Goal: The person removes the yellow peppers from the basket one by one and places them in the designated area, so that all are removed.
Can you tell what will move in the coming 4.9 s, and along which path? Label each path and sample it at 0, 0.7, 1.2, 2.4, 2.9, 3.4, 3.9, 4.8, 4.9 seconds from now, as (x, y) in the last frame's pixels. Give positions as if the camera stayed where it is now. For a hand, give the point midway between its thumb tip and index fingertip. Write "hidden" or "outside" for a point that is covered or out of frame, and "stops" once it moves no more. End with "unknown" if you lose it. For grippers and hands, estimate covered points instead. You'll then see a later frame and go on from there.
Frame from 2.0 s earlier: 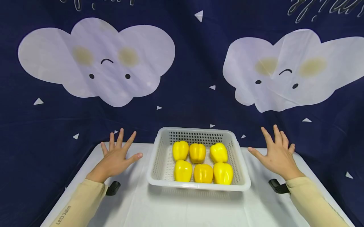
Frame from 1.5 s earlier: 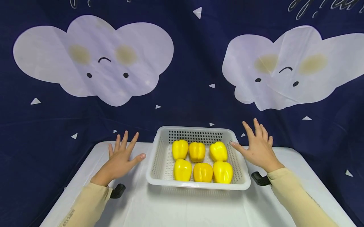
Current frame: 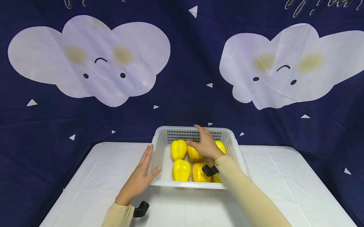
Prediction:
yellow bell pepper: (179, 149) (179, 149) (178, 150) (176, 148) (175, 145) (179, 143) (184, 143) (198, 142) (200, 142)
left hand: (156, 156) (158, 162) stops
right hand: (191, 133) (179, 140) (176, 149) (176, 147) (175, 144) (178, 142) (184, 142) (198, 142) (200, 142)

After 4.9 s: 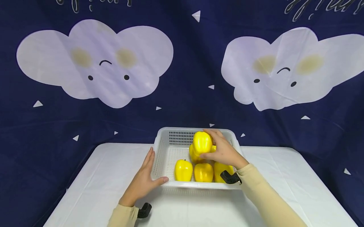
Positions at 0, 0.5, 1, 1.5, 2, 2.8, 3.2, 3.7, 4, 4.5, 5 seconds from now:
yellow bell pepper: (202, 143) (213, 143) (224, 143) (233, 142) (240, 142) (248, 140) (250, 141) (250, 144) (250, 146) (249, 150) (249, 152)
right hand: (202, 143) (212, 143) (224, 143) (233, 142) (241, 141) (251, 140) (253, 140) (253, 144) (253, 146) (251, 150) (252, 152)

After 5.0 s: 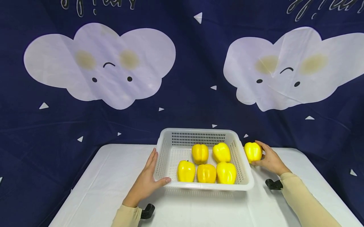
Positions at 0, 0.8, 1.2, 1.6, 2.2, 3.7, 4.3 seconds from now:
right hand: (255, 153) (255, 154) (255, 155) (258, 151) (257, 141) (213, 139) (203, 146)

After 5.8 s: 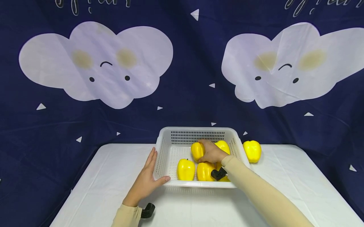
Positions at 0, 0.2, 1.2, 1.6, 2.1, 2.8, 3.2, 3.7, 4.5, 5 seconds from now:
darker yellow bell pepper: (198, 151) (198, 151) (198, 151) (197, 149) (198, 146) (203, 143) (208, 143) (216, 143) (231, 143) (242, 143)
right hand: (199, 151) (199, 151) (198, 151) (197, 148) (198, 146) (204, 143) (208, 142) (216, 143) (232, 143) (244, 142)

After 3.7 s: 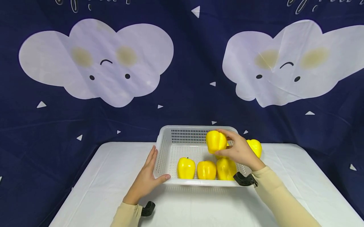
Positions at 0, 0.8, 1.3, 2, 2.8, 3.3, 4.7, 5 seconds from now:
darker yellow bell pepper: (216, 142) (232, 142) (242, 141) (254, 142) (264, 144) (267, 145) (273, 151) (273, 152)
right hand: (217, 141) (233, 142) (244, 141) (255, 142) (265, 143) (269, 144) (276, 150) (276, 152)

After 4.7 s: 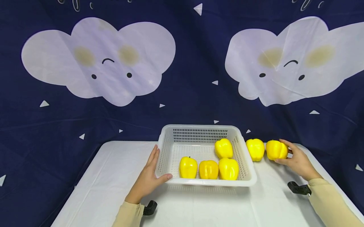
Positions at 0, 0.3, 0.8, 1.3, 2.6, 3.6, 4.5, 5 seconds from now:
right hand: (279, 150) (279, 152) (278, 152) (279, 152) (272, 137) (245, 132) (225, 138) (220, 142)

